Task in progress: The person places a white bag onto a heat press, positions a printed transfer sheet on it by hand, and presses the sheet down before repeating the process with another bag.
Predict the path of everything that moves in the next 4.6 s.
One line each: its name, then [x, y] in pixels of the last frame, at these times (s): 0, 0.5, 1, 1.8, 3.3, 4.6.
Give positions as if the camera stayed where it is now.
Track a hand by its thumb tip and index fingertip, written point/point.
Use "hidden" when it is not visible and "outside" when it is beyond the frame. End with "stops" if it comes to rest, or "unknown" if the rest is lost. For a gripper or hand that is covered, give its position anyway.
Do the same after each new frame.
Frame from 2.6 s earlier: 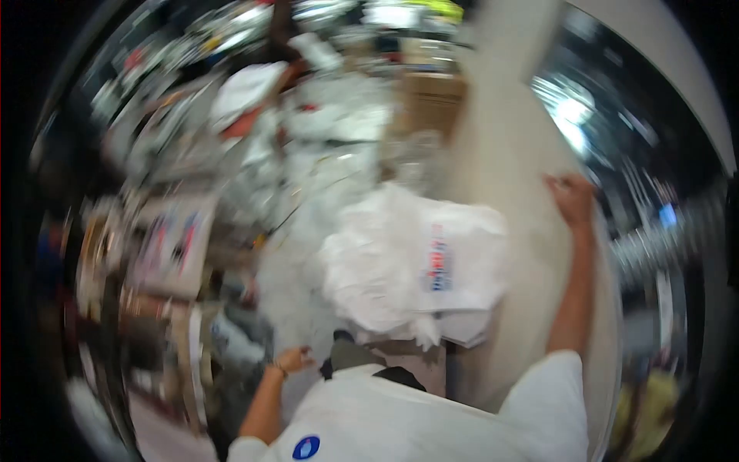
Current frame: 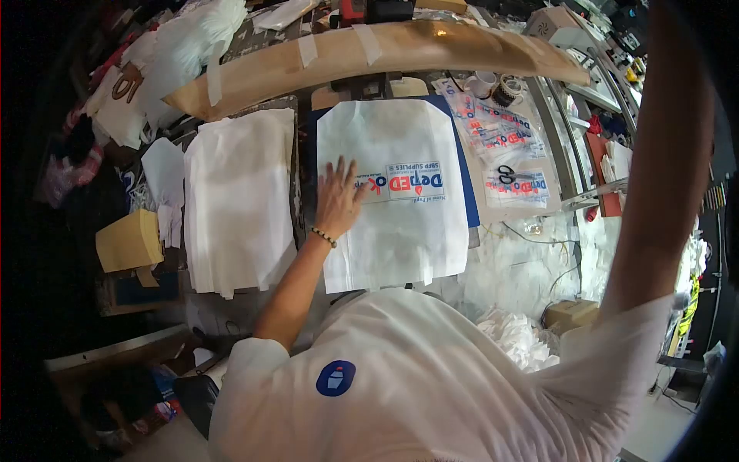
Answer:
heat press lid with tan cover: [375, 52] [361, 43] stops
left hand: [363, 180]/[347, 155] [345, 177]/[341, 165] [345, 176]/[340, 165] [364, 194]/[363, 193] [352, 181]/[343, 164] [351, 181]/[352, 174]

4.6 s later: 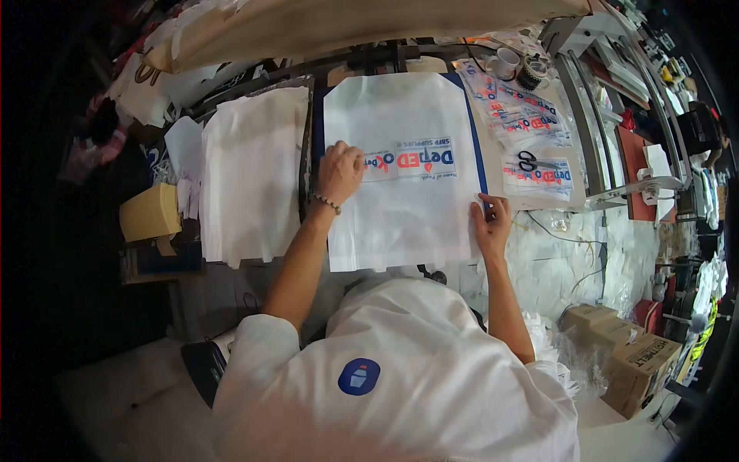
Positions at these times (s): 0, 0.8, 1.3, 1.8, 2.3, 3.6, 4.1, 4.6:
left hand: [356, 155]/[357, 148] [351, 147]/[347, 141] [344, 153]/[342, 146] [342, 158]/[340, 147] [339, 158]/[337, 146] [358, 145]/[353, 134] [355, 157]/[348, 141] [437, 187]/[439, 163]
right hand: [475, 204]/[480, 195] [388, 169]/[386, 163] [360, 152]/[360, 146] [361, 149]/[364, 146] [362, 151]/[364, 148] [408, 193]/[404, 176] [396, 187]/[394, 176] [455, 205]/[462, 190]

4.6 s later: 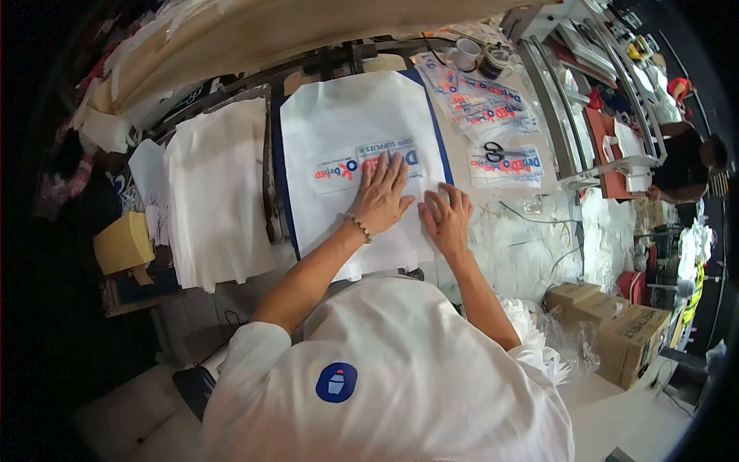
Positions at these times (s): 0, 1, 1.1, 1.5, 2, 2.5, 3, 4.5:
clear transfer sheet with red and blue logo: [365, 166] [365, 166] [365, 166] [365, 166] [365, 166] [365, 166] [366, 165] [343, 202]
left hand: [403, 190]/[402, 165] [410, 161]/[404, 162] [410, 162]/[404, 163] [418, 173]/[412, 168] [406, 146]/[406, 134] [409, 139]/[412, 133] [403, 151]/[404, 150] [318, 238]/[324, 235]
right hand: [423, 206]/[429, 191] [426, 197]/[440, 180] [426, 197]/[440, 177] [426, 197]/[442, 174] stops

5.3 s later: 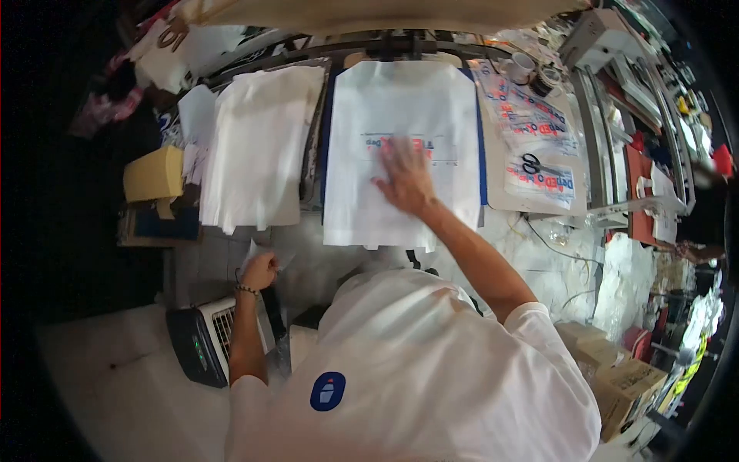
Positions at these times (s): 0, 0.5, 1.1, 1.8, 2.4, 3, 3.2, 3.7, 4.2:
left hand: [273, 265]/[274, 263] [345, 145]/[347, 135] [376, 156]/[371, 130] [359, 144]/[354, 124] [321, 129]/[306, 113] [400, 146]/[395, 119] [377, 148]/[368, 123] [366, 149]/[359, 126] [366, 148]/[358, 126]
right hand: [375, 182]/[382, 149] [386, 160]/[390, 133] [411, 165]/[412, 139] [507, 175]/[519, 158] [438, 153]/[449, 130] [435, 159]/[443, 134] [496, 170]/[502, 161] [522, 188]/[547, 180] [535, 176]/[542, 178]

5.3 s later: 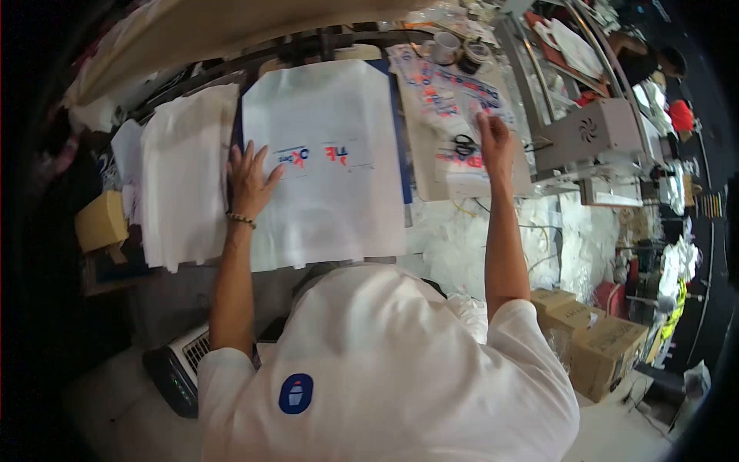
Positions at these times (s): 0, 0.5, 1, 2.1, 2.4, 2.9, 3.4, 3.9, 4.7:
clear transfer sheet with red and blue logo: [464, 119] [322, 154] stops
left hand: [280, 162]/[262, 139] [279, 156]/[270, 135] [276, 159]/[271, 153] [276, 159]/[272, 153] [276, 161]/[272, 156] [277, 159]/[272, 156] [278, 157]/[272, 153] [279, 158]/[273, 153] [275, 156]/[267, 150]
right hand: [473, 115]/[474, 121] [313, 191]/[319, 170] [332, 197]/[337, 171] stops

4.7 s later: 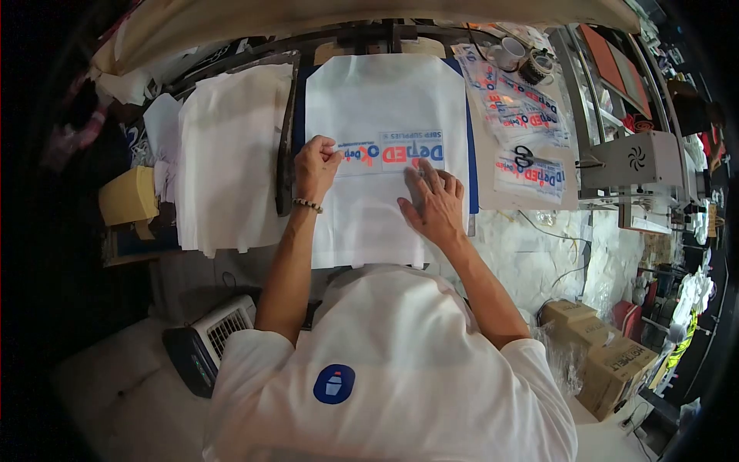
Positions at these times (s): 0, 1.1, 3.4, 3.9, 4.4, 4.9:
heat press lid with tan cover: [364, 10] [364, 10] [420, 83] [387, 189] [359, 176] [359, 176]
clear transfer sheet with red and blue logo: [390, 152] [388, 151] [511, 313] hidden hidden hidden
right hand: [405, 200]/[412, 170] [404, 198]/[411, 167] [433, 290]/[439, 291] [430, 342]/[450, 342] [373, 309]/[377, 296] [358, 284]/[377, 272]

